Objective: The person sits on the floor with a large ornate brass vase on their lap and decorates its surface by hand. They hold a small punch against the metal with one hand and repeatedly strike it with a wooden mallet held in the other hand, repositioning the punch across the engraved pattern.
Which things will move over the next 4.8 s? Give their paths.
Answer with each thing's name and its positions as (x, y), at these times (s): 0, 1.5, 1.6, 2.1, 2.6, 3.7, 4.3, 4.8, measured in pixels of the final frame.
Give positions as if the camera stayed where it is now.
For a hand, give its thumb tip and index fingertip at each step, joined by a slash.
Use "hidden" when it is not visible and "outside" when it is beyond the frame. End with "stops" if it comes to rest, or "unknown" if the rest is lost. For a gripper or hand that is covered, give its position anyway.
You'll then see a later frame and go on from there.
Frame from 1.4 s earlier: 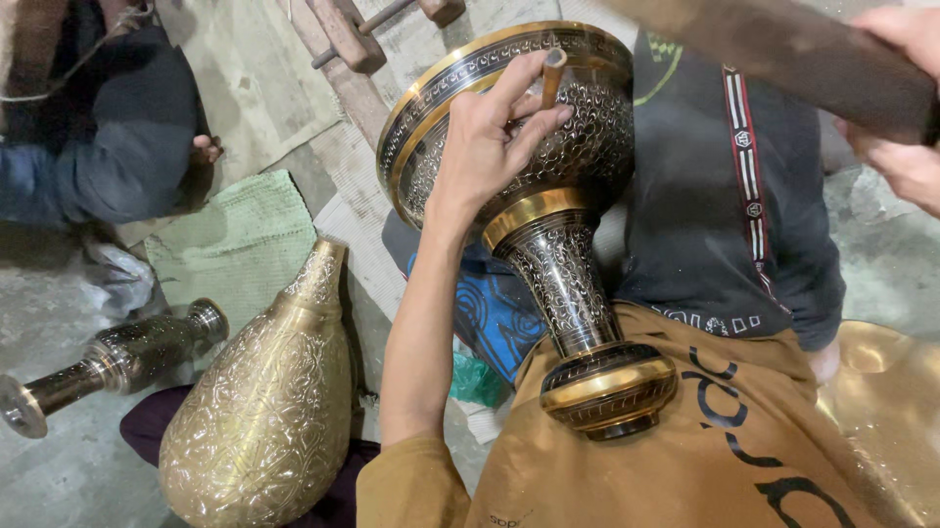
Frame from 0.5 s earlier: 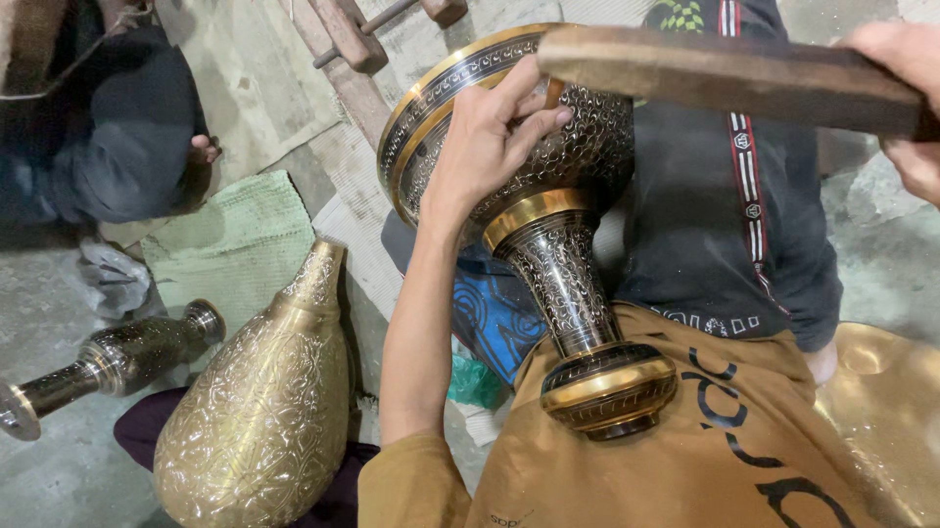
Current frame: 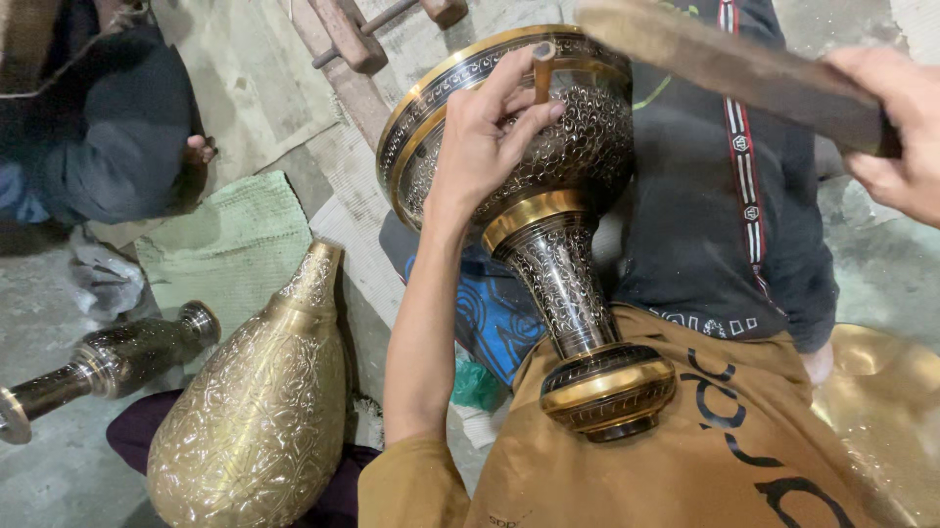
small metal punch: (542, 75) (583, 124) (588, 119) (591, 118) (587, 123) (590, 98) (521, 105) (515, 117)
flat wooden mallet stick: (742, 73) (708, 155) (768, 130) (725, 151) (715, 164) (894, 189) (687, 163) (700, 128)
left hand: (561, 107)/(550, 41) (583, 148)/(592, 101) (584, 149)/(592, 103) (588, 146)/(601, 98) (586, 147)/(593, 102) (584, 133)/(595, 74) (536, 129)/(524, 81) (540, 139)/(520, 97)
right hand: (861, 148)/(825, 68) (772, 221)/(807, 165) (774, 224)/(793, 171) (776, 229)/(798, 161) (782, 236)/(803, 173) (803, 225)/(838, 183) (752, 242)/(756, 174) (792, 187)/(779, 113)

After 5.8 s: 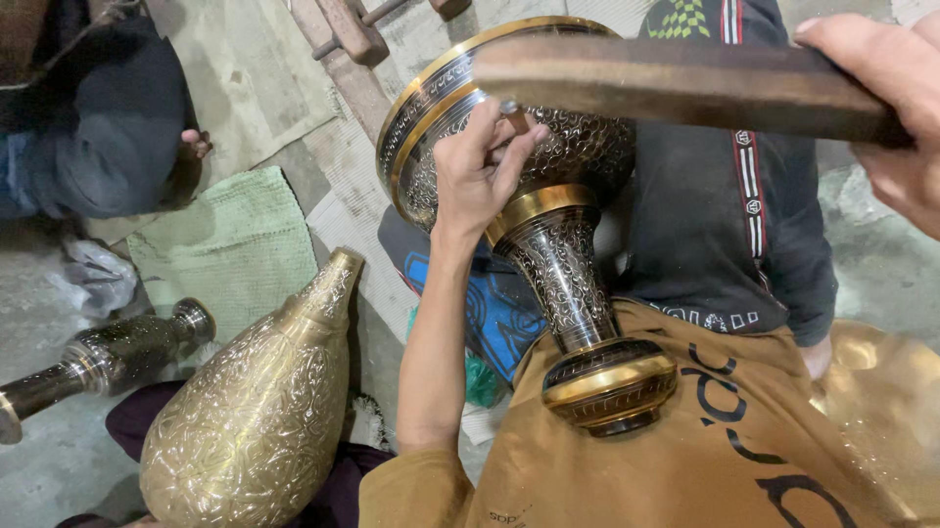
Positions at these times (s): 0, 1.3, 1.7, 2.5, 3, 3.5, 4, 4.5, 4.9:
small metal punch: (513, 114) hidden (536, 104) (582, 113) (591, 123) (594, 125) (591, 129) (605, 121) (608, 119)
flat wooden mallet stick: (687, 85) (711, 90) (853, 33) (695, 146) (779, 131) (734, 169) (723, 183) (797, 144) (767, 161)
left hand: (537, 132)/(520, 115) (551, 124)/(537, 90) (551, 124)/(530, 99) (573, 144)/(587, 88) (580, 151)/(592, 110) (582, 151)/(601, 111) (587, 151)/(599, 114) (592, 149)/(613, 106) (592, 148)/(614, 107)
right hand: (847, 120)/(801, 50) (879, 108)/(839, 34) (840, 94)/(824, 41) (744, 237)/(762, 167) (758, 244)/(781, 187) (779, 249)/(807, 185) (782, 253)/(809, 200) (789, 258)/(811, 204) (791, 252)/(818, 201)

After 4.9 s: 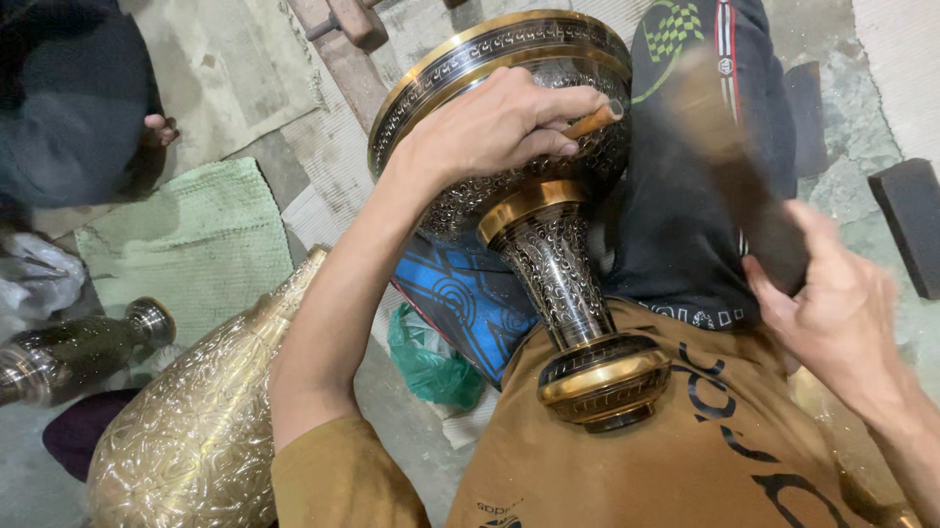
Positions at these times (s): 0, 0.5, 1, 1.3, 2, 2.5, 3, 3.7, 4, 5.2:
small metal punch: (592, 122) (585, 114) (518, 95) (526, 137) hidden hidden (536, 137) hidden hidden (580, 128)
flat wooden mallet stick: (737, 169) (872, 133) (712, 168) (657, 164) (677, 156) (673, 161) (695, 143) (690, 153) (689, 141) (647, 156)
left hand: (576, 150)/(598, 111) (573, 146)/(593, 95) (543, 125)/(537, 80) (544, 151)/(532, 130) (533, 154)/(532, 138) (536, 153)/(537, 133) (540, 153)/(543, 124) (539, 150)/(544, 124) (543, 144)/(538, 127) (568, 152)/(587, 109)
right hand: (759, 255)/(784, 207) (771, 243)/(817, 204) (758, 256)/(766, 197) (733, 235)/(735, 165) (816, 184)/(790, 139) (811, 187)/(794, 145) (816, 198)/(784, 146) (811, 195)/(797, 139) (829, 193)/(807, 136) (686, 245)/(701, 178)

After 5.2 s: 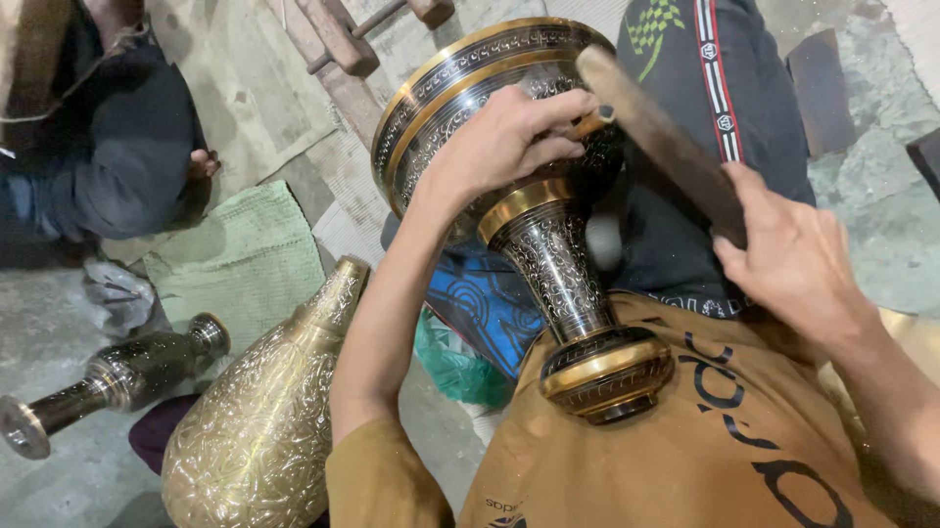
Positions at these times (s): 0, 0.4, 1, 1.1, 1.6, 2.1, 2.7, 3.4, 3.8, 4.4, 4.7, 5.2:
small metal punch: (590, 123) (591, 132) (596, 134) (596, 134) (605, 131) (607, 128) (599, 112) (509, 156) (509, 177) (502, 177) hidden hidden
flat wooden mallet stick: (668, 144) (705, 138) (735, 141) (677, 151) (717, 138) (741, 137) (843, 133) (669, 148) (651, 130) (673, 127) (648, 178) (628, 179)
left hand: (581, 148)/(596, 104) (578, 156)/(587, 127) (582, 155)/(594, 128) (583, 154)/(598, 127) (588, 152)/(616, 119) (590, 151)/(617, 117) (588, 142)/(610, 97) (540, 163)/(528, 145) (534, 166)/(523, 164) (527, 168)/(511, 177) (521, 175)/(518, 166) (520, 166)/(522, 157)
right hand: (717, 232)/(728, 161) (706, 241)/(742, 178) (711, 248)/(746, 191) (712, 246)/(750, 189) (715, 242)/(759, 183) (716, 245)/(761, 185) (742, 235)/(801, 187) (727, 241)/(733, 168) (753, 196)/(743, 128) (825, 160)/(765, 105) (799, 171)/(746, 127) (793, 173)/(732, 138)

